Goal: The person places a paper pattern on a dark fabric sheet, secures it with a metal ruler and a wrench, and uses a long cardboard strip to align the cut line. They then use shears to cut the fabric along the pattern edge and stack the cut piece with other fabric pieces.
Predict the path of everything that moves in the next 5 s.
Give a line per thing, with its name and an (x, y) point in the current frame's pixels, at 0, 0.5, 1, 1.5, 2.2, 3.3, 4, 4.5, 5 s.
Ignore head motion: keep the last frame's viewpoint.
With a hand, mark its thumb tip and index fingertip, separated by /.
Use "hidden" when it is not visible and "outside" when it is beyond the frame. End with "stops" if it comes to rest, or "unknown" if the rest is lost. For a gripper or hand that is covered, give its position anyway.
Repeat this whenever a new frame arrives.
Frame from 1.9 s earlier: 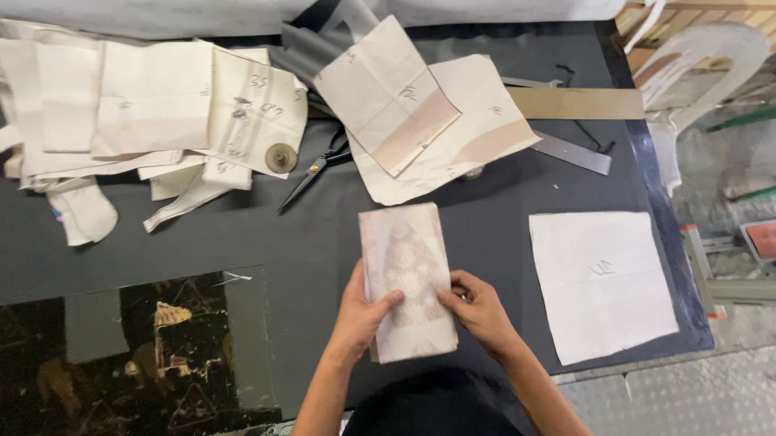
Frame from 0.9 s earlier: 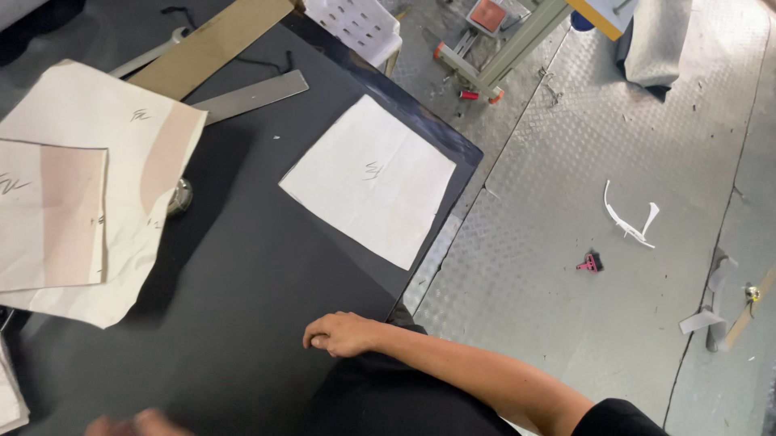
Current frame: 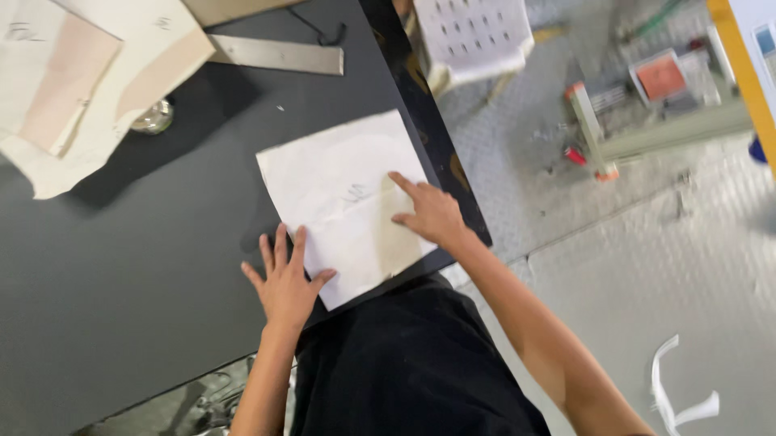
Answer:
white square paper pattern: (349, 203) (372, 219) (355, 210) (347, 213) (358, 212) (349, 212) stops
left hand: (335, 274)/(300, 230) (392, 239)/(363, 213) (344, 317)/(328, 296) (332, 319)/(320, 299) (337, 309)/(314, 287) (338, 314)/(309, 270) (337, 312)/(307, 268) (337, 307)/(304, 267) (387, 259)/(362, 225)
right hand: (393, 220)/(390, 170) (382, 206)/(368, 150) (368, 203)/(347, 145) (385, 186)/(359, 137) (412, 168)/(389, 125) (406, 171)/(383, 131) (405, 166)/(389, 124) (409, 155)/(398, 116) (404, 168)/(392, 125)

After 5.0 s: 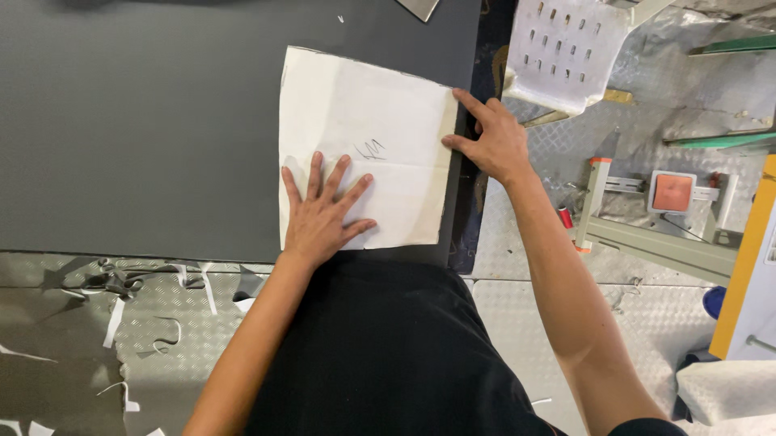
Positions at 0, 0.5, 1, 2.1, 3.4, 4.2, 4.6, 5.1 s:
white square paper pattern: (365, 153) (372, 173) stops
flat metal ruler: (418, 8) (418, 8) outside (331, 145) (314, 164) (309, 172) stops
silver wrench: hidden hidden outside outside outside outside outside (379, 14)
left hand: (375, 226)/(369, 178) (372, 232)/(366, 184) (373, 237)/(366, 187) (310, 247)/(292, 207) (312, 249)/(305, 195) outside outside outside
right hand: (445, 145)/(458, 92) (433, 54)/(450, 15) (387, 28)/(402, 2) (371, 201)/(368, 169) (369, 207)/(373, 159) (517, 178)/(525, 165) (525, 172)/(537, 156) (512, 185)/(516, 173)

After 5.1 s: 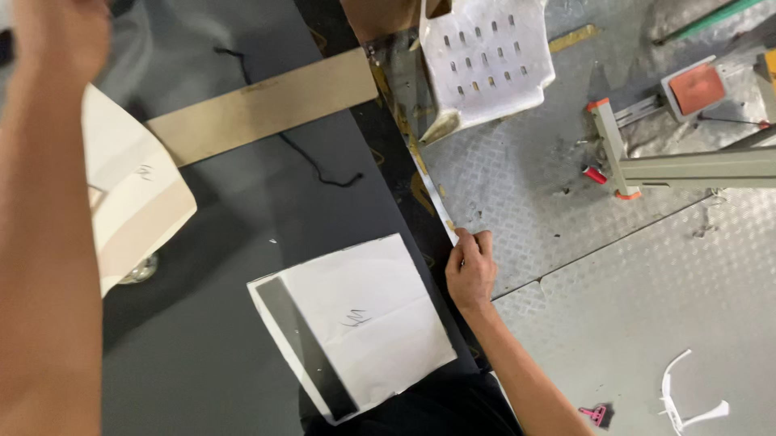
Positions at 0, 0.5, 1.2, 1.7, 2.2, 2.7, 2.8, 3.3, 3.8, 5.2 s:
silver wrench: (267, 203) (347, 332) (397, 305) (390, 295) stops
cream paper pattern with straight pink band: (93, 197) (93, 197) (93, 197) (93, 197) (93, 197) (93, 197) (93, 197) (93, 197) (93, 197) (1, 195)
large cream paper pattern with curved pink patch: (131, 194) (131, 194) (131, 194) (131, 194) (131, 194) (131, 194) (131, 194) (131, 194) (131, 194) (79, 207)
small silver marking tool: hidden hidden hidden (469, 282) (468, 331) (445, 317) (425, 315) hidden hidden hidden
left hand: (156, 91)/(148, 78) (341, 317)/(342, 314) (400, 303)/(368, 273) (384, 327)/(365, 303) (320, 402)/(299, 393) (262, 430)/(240, 427) (257, 426)/(239, 423) (189, 378)/(155, 376) (119, 385)/(76, 388) outside
right hand: (461, 245)/(457, 233) (444, 242)/(441, 230) (439, 245)/(434, 235) (454, 276)/(451, 265) (444, 327)/(442, 306) (419, 310)/(421, 291) (402, 312)/(402, 295) (335, 361)/(325, 345) (346, 328)/(338, 312) (38, 295)/(53, 249)

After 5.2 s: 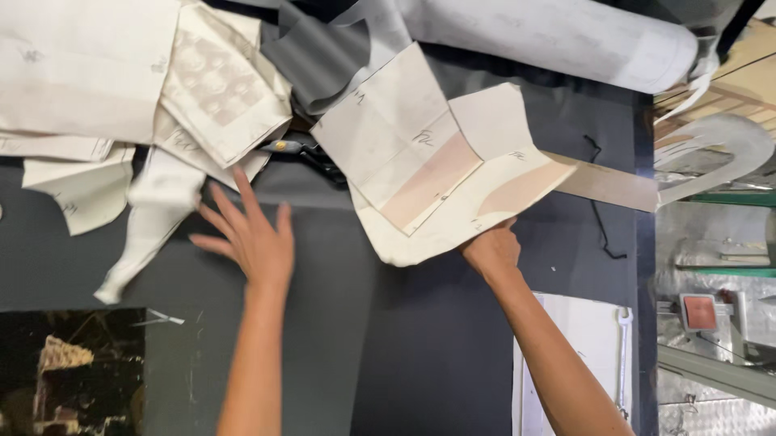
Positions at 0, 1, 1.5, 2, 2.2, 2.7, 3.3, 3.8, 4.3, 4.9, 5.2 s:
long tan cardboard strip: (588, 183) (588, 183) (588, 183) (439, 155) (458, 164) (576, 251) (580, 261) (579, 257) (575, 255) stops
cream paper pattern with straight pink band: (398, 137) (178, 38) (174, 86) hidden hidden hidden hidden hidden hidden hidden hidden
large cream paper pattern with curved pink patch: (473, 184) (222, 71) (219, 96) hidden hidden hidden hidden hidden hidden hidden hidden
round silver tape measure: hidden (438, 193) (456, 102) (437, 105) (437, 105) hidden hidden hidden hidden hidden hidden
left hand: (291, 208)/(237, 171) (115, 68)/(131, 71) (342, 324)/(327, 301) (350, 325)/(335, 303) (361, 339)/(342, 319) (481, 364)/(459, 343) (511, 288)/(489, 267) (509, 279)/(492, 260) (513, 280)/(492, 262) (506, 276)/(484, 262) (505, 275)/(480, 249)
right hand: (455, 229)/(485, 207) (423, 214)/(468, 170) (449, 127)/(483, 82) (526, 204)/(543, 163) (543, 199)/(550, 174) (674, 260)/(671, 250) (655, 258)/(650, 254) (649, 285)/(647, 241) (645, 286)/(635, 247) (644, 283)/(635, 244) (651, 270)/(657, 237)

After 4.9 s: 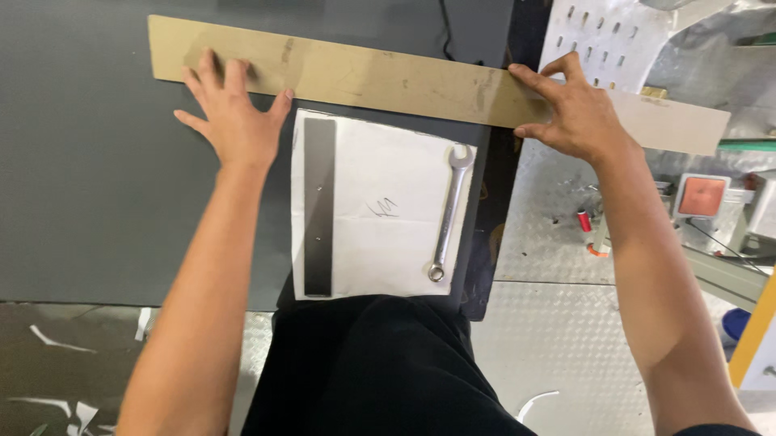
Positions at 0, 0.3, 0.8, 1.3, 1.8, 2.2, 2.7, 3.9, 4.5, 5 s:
long tan cardboard strip: (436, 88) (430, 85) (427, 89) (414, 92) (406, 92) (400, 89) (470, 94) (446, 337) (448, 343) (446, 344)
small silver marking tool: hidden hidden (381, 117) (290, 104) (401, 125) (534, 114) hidden hidden hidden hidden
left hand: (291, 98)/(247, 68) (295, 97)/(241, 47) (302, 101)/(264, 55) (302, 100)/(270, 53) (291, 106)/(258, 62) (281, 104)/(247, 61) (241, 149)/(219, 126) (293, 342)/(258, 343) (309, 338)/(280, 335) (306, 338)/(275, 334)
right hand: (519, 137)/(515, 70) (519, 111)/(530, 48) (374, 127)/(379, 127) (297, 111)/(300, 109) (404, 129)/(410, 127) (531, 129)/(529, 116) (550, 143)/(563, 69) (540, 353)/(537, 307) stops

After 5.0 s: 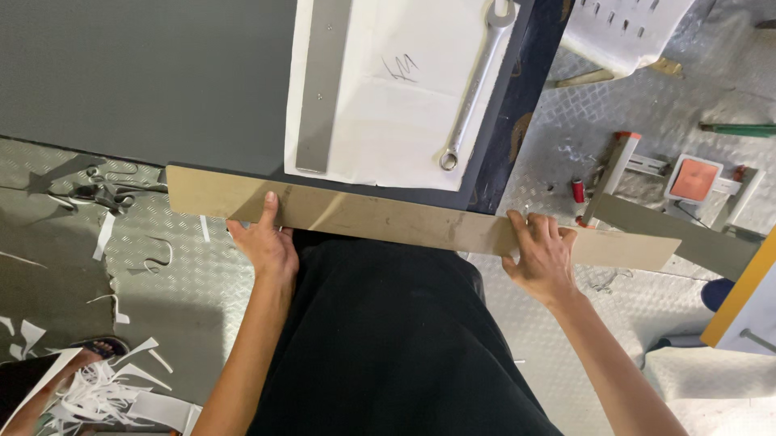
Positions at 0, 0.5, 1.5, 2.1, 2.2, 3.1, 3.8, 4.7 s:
long tan cardboard strip: (420, 224) (418, 224) (413, 220) (407, 225) (408, 227) (407, 220) stops
right hand: (505, 261)/(511, 212) (503, 261)/(510, 212) (508, 261)/(513, 207) (483, 218)/(449, 192) (432, 231)/(391, 192) (475, 262)/(483, 207) (479, 258)/(482, 210) (494, 217)/(489, 202)

